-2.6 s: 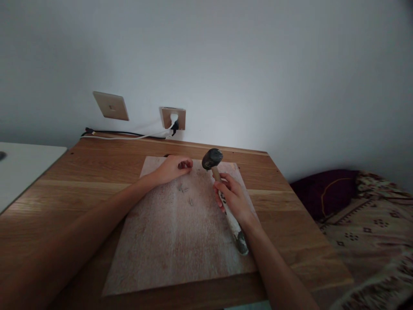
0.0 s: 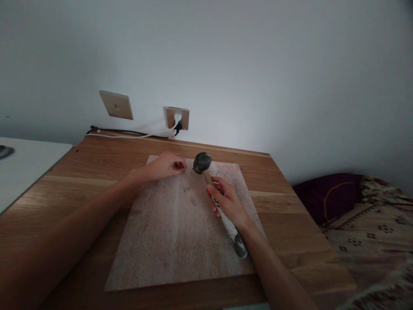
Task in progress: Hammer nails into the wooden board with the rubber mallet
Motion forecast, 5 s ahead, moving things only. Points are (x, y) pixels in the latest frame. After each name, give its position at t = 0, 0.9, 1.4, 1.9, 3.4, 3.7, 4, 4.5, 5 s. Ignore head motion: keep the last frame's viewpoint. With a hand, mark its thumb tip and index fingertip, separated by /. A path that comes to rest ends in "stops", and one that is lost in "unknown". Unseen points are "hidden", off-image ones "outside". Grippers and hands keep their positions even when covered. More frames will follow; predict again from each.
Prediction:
rubber mallet with white handle: (217, 204) (207, 198) (204, 203) (212, 200) (196, 203) (203, 199) (220, 191) (213, 195) (199, 202)
small metal nail: (194, 202) (194, 202) (194, 202) (194, 202) hidden hidden hidden (162, 165) (164, 166)
left hand: (181, 170)/(184, 171) (184, 171)/(187, 165) (179, 172)/(184, 164) (185, 191)/(183, 192) (177, 171)/(185, 157) (179, 171)/(185, 163) (198, 201)/(205, 204) (172, 169)/(176, 170) (171, 170)/(174, 165)
right hand: (205, 185)/(204, 184) (195, 178)/(196, 178) (191, 183)/(192, 184) (203, 177)/(204, 178) (183, 183)/(185, 182) (195, 177)/(195, 177) (215, 169)/(214, 170) (206, 172)/(206, 173) (187, 180)/(189, 181)

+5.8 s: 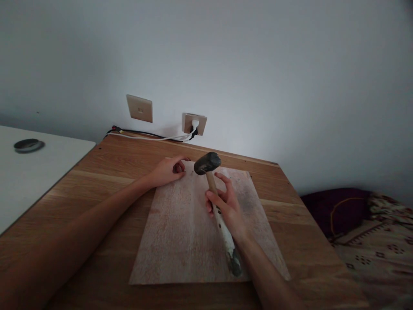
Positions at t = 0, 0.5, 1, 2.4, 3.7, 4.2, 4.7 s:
rubber mallet with white handle: (218, 212) (233, 232) (213, 223) stops
pale wooden board: (207, 217) (207, 217) (210, 219) (255, 220) (197, 217) stops
left hand: (184, 174)/(189, 163) (187, 172)/(189, 162) (169, 216)/(175, 180) (233, 220)/(235, 210) (175, 169)/(177, 172) (182, 171)/(182, 176) (182, 170)/(182, 172)
right hand: (207, 192)/(213, 178) (238, 212)/(233, 216) (241, 236)/(236, 221) (318, 261)/(314, 250) (228, 174)/(225, 171) (223, 175)/(218, 176) (217, 173)/(210, 175)

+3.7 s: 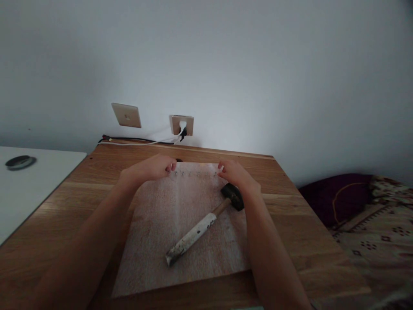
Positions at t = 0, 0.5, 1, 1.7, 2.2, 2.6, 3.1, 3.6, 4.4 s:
pale wooden board: (190, 218) (190, 218) (190, 218) (190, 218) (190, 218) (190, 218) (190, 218) (190, 218) (181, 208)
left hand: (166, 172)/(169, 175) (174, 174)/(174, 178) (174, 173)/(174, 174) (184, 173)/(184, 174) (184, 172)/(182, 173) (191, 155)/(189, 161) (203, 185)/(200, 189) (204, 200)/(206, 199) (138, 246)/(147, 225)
right hand: (221, 172)/(218, 170) (216, 173)/(212, 175) (209, 173)/(203, 174) (194, 170)/(188, 172) (191, 172)/(185, 175) (194, 159)/(187, 157) (197, 157)/(193, 154) (213, 152)/(207, 145) (233, 241)/(233, 220)

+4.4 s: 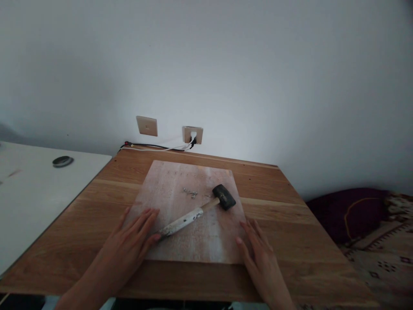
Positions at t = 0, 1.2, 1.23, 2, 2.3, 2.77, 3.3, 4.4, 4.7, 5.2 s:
rubber mallet with white handle: (196, 213) (196, 213) (196, 213) (245, 230) (268, 227) (269, 220) (270, 213) (262, 202) (261, 199) (262, 198)
pale wooden board: (191, 207) (193, 208) (196, 208) (206, 214) stops
left hand: (154, 236)/(161, 219) (138, 235)/(149, 228) (144, 234)/(152, 227) (214, 201)/(216, 204) (213, 187)/(217, 188) (232, 178)/(235, 178) (232, 181)/(236, 181) (222, 189)/(225, 187) (219, 190)/(224, 193) (226, 180)/(229, 180)
right hand: (238, 241)/(239, 223) (242, 228)/(242, 220) (245, 229)/(246, 220) (235, 231)/(235, 226) (250, 230)/(255, 216) (254, 218)/(253, 209) (254, 211)/(252, 206) (250, 202)/(244, 198) (251, 200)/(250, 205) (251, 200)/(249, 202)

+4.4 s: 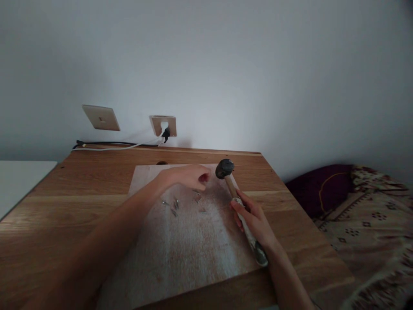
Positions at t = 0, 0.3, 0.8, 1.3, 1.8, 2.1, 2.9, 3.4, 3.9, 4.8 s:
rubber mallet with white handle: (239, 209) (239, 208) (240, 207) (239, 209) (231, 210) (231, 210) (228, 204) (226, 206) (220, 210) (227, 207)
small metal nail: (197, 200) (197, 200) (197, 200) (197, 200) (197, 200) (197, 200) (196, 171) (200, 175) hidden hidden
small metal nail: (202, 210) (202, 210) (202, 210) (202, 210) (202, 210) (202, 210) (202, 210) (202, 210) (202, 210) (189, 171)
left hand: (202, 188)/(205, 185) (199, 189)/(204, 192) (206, 176)/(210, 176) (207, 177)/(209, 176) (203, 178)/(210, 168) (195, 195)/(203, 196) (197, 172)/(199, 172) (198, 177)/(201, 176) (194, 176)/(196, 167) (189, 177)/(194, 177)
right hand: (231, 200)/(226, 195) (232, 198)/(232, 202) (232, 199)/(231, 199) (230, 200)/(226, 194) (223, 201)/(220, 191) (224, 200)/(220, 195) (219, 188)/(217, 184) (217, 187)/(214, 183) (210, 194)/(209, 187) (218, 188)/(217, 187)

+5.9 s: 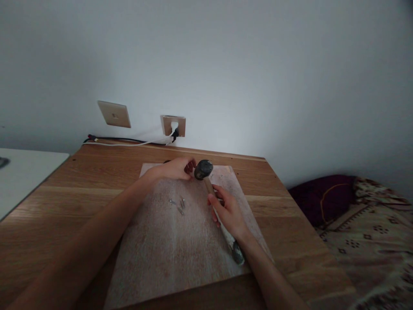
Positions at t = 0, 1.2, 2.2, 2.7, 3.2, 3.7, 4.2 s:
rubber mallet with white handle: (217, 210) (218, 210) (217, 211) (212, 208) (207, 210) stops
small metal nail: (183, 201) (182, 188) (184, 172) (184, 172) hidden hidden hidden
small metal nail: (172, 201) (172, 201) (172, 201) (172, 201) (172, 201) (172, 204) (178, 172)
left hand: (191, 179)/(196, 170) (177, 188)/(182, 185) (185, 177)/(188, 175) (187, 177)/(191, 169) (186, 178)/(191, 168) (171, 207)/(173, 201) (176, 173)/(177, 177)
right hand: (207, 194)/(205, 188) (210, 194)/(208, 188) (209, 195)/(206, 188) (202, 189)/(201, 182) (196, 193)/(194, 186) stops

